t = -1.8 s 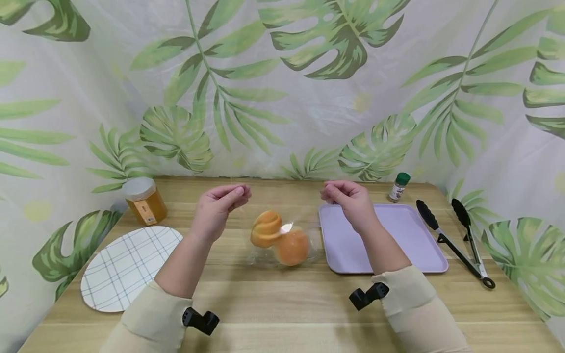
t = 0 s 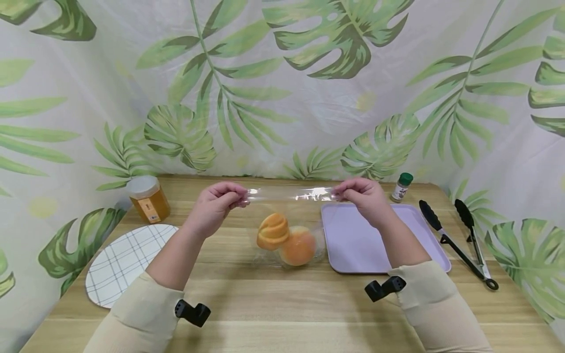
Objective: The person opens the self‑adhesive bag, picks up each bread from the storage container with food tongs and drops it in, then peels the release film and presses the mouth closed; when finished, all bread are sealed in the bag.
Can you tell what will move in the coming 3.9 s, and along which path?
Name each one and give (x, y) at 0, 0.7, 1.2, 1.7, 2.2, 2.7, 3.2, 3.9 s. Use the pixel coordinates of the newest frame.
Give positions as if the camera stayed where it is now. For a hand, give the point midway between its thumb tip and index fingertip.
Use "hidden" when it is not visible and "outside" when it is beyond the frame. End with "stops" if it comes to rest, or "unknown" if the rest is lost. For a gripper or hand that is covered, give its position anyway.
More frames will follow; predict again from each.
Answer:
left hand: (234, 193) (240, 195) (243, 194) (240, 189) (250, 195) (250, 197) (241, 195) (238, 191)
right hand: (329, 191) (331, 192) (326, 193) (326, 187) (299, 187) (278, 204) (317, 199) (305, 200)

